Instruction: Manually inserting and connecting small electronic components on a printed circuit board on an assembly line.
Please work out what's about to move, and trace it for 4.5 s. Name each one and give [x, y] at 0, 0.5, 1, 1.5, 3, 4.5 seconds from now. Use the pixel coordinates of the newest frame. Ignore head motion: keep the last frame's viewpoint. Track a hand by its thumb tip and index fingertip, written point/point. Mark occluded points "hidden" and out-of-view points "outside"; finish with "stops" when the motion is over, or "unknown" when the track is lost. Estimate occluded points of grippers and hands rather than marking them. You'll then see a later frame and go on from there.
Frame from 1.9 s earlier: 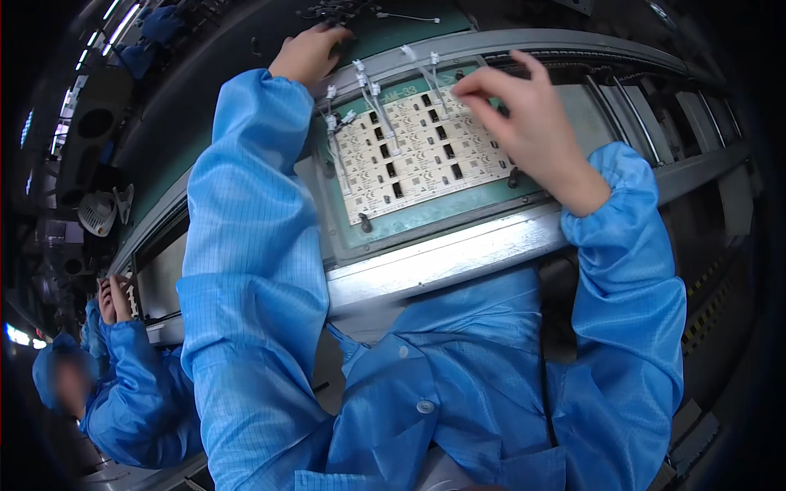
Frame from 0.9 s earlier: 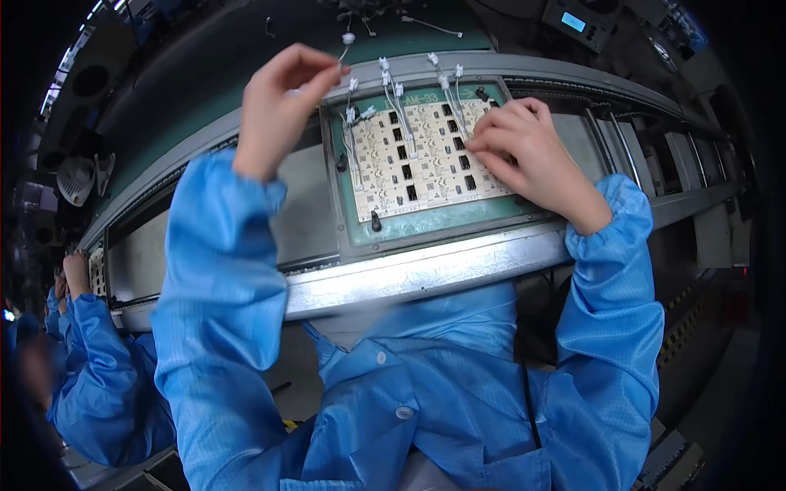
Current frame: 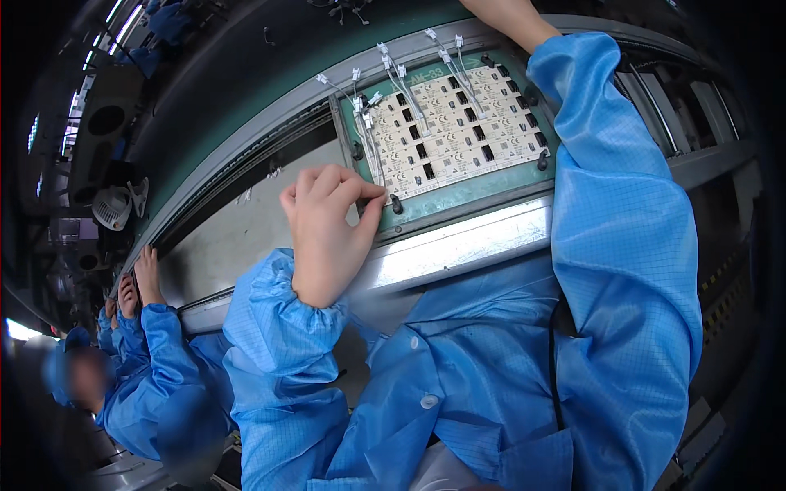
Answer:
short wire with white connector: [437, 1] [448, 2] [461, 4] [480, 108] [471, 100] hidden
short wire with white connector: hidden hidden hidden hidden [402, 109] [436, 105]
left hand: [374, 201]/[374, 196] [377, 203]/[383, 189] [387, 217]/[382, 191] [358, 19]/[358, 19] [429, 152]/[424, 142] [432, 153]/[425, 146]
right hand: outside outside [490, 1]/outside [510, 136]/[509, 130] [501, 130]/[498, 124] outside

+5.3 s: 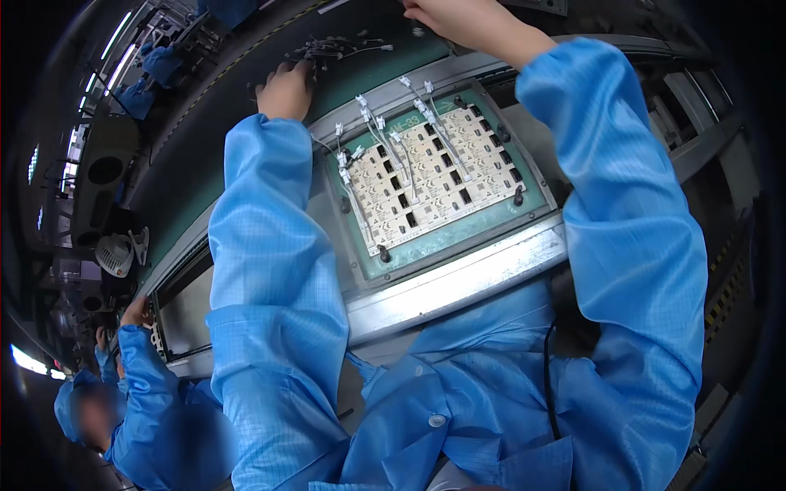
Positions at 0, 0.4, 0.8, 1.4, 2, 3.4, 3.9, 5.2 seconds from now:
short wire with white connector: hidden [480, 72] [453, 139] [467, 154] stops
short wire with white connector: hidden hidden hidden [376, 111] [429, 166] hidden [430, 170] [430, 170]
left hand: [308, 82]/[308, 69] [316, 58]/[317, 52] [320, 36]/[324, 36] [374, 135]/[374, 123] [425, 208]/[428, 203] [429, 171]/[416, 168] [383, 130]/[388, 122] [446, 85]/[436, 73]
right hand: [418, 13]/[417, 12] [502, 75]/[487, 60] [496, 163]/[484, 149] [501, 188]/[498, 184] [503, 187]/[497, 186] [503, 129]/[474, 135] [476, 97]/[460, 108] [470, 57]/[457, 49]

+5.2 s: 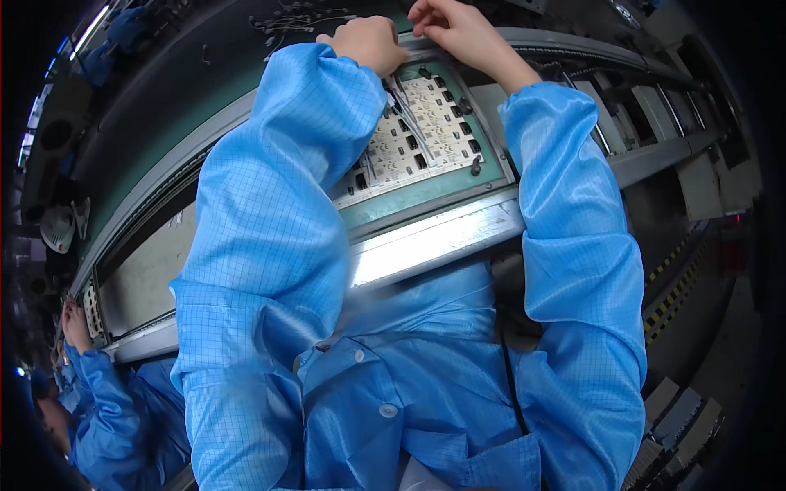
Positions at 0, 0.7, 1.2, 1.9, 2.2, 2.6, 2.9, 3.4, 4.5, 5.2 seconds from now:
left hand: [396, 56]/[388, 45] [392, 49]/[385, 33] [382, 50]/[381, 32] [404, 61]/[413, 48] [392, 52]/[387, 36] [402, 55]/[395, 47] [402, 59]/[405, 52] [340, 66]/[324, 48] [325, 65]/[312, 59] [363, 68]/[379, 58]
right hand: [427, 30]/[415, 21] [403, 38]/[395, 31] [391, 43]/[386, 35] [440, 56]/[439, 61] [439, 54]/[435, 58] [441, 56]/[437, 58] [442, 56]/[436, 58] [428, 47]/[419, 45] [363, 79]/[349, 71] [410, 63]/[385, 66]

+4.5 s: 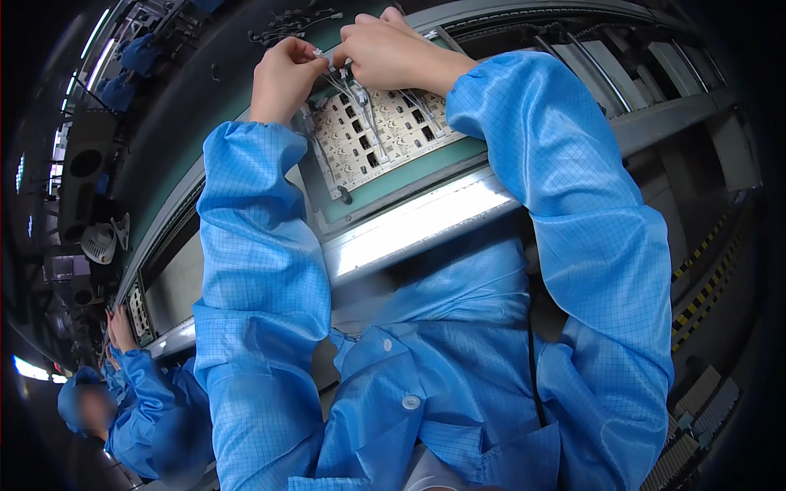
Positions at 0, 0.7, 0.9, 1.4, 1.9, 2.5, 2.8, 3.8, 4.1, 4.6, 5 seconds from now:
green carrier tray with circuit board: [391, 124] [391, 124] [391, 124] [391, 124] [391, 124] [391, 124] [391, 124] [391, 124] [391, 124] [386, 125] [367, 108]
left hand: [323, 60]/[311, 57] [359, 56]/[374, 45] [350, 55]/[371, 41] [348, 56]/[371, 41] [308, 74]/[280, 81] [326, 77]/[337, 60] [335, 82]/[358, 73] [315, 80]/[328, 66] [325, 85]/[340, 73] [264, 103]/[263, 88] [252, 137]/[253, 123]
right hand: [361, 67]/[348, 62] [402, 43]/[378, 51] [405, 37]/[381, 43] [402, 39]/[383, 41] [404, 38]/[378, 35] [404, 29]/[382, 19] [402, 29]/[383, 18] [404, 26]/[395, 28] [409, 27]/[399, 28] [405, 41]/[384, 43] [328, 182]/[338, 171]

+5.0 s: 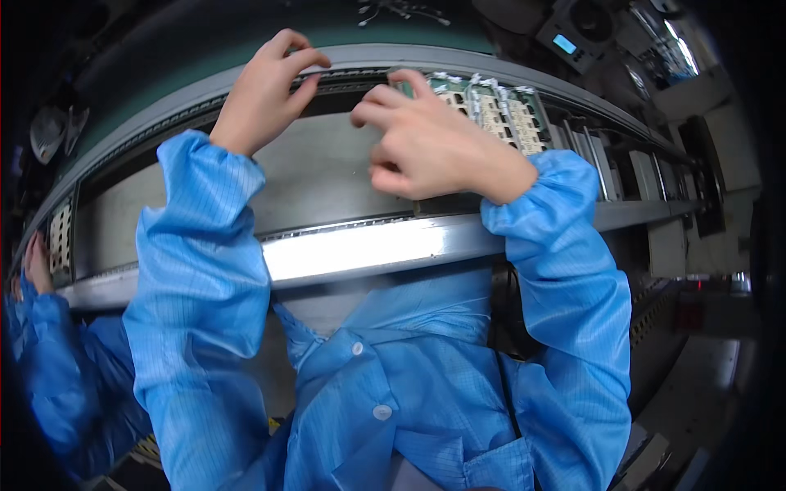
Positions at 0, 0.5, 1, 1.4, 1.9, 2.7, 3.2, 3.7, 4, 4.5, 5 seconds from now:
green carrier tray with circuit board: [481, 123] [512, 123] [519, 129] [612, 141] [642, 147] [560, 96] [560, 96] [560, 96] hidden hidden hidden
short wire with white connector: outside outside outside outside outside outside [245, 27] [256, 23] [265, 20] [281, 16] outside
left hand: [317, 79]/[325, 65] [289, 129]/[304, 114] [230, 147]/[240, 139] [234, 119]/[246, 108] [179, 106]/[182, 99] [261, 115]/[277, 104] [267, 118]/[273, 105] [264, 125]/[268, 116] [277, 128]/[277, 126] [278, 120]/[281, 118] [254, 125]/[266, 118]
right hand: [390, 165]/[397, 158] [435, 163]/[447, 163] [516, 125]/[499, 86] [612, 141]/[617, 127] [646, 162]/[653, 147] [439, 20]/[438, 15] [263, 29]/[269, 17] [284, 23]/[286, 18] [291, 21]/[292, 11] [337, 7]/outside outside

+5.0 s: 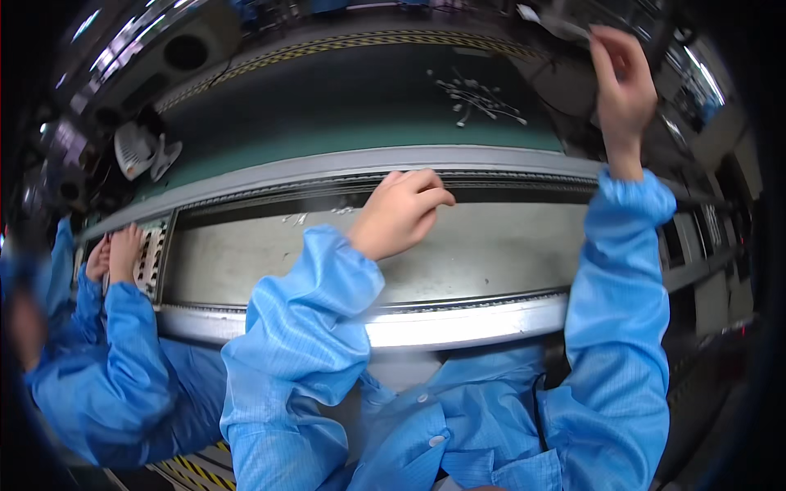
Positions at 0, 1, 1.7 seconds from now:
left hand: [427, 211]/[447, 206] [420, 250]/[458, 254] [367, 292]/[380, 272]
right hand: [585, 44]/[584, 32] [616, 376]/[618, 373] [554, 334]/[547, 327]

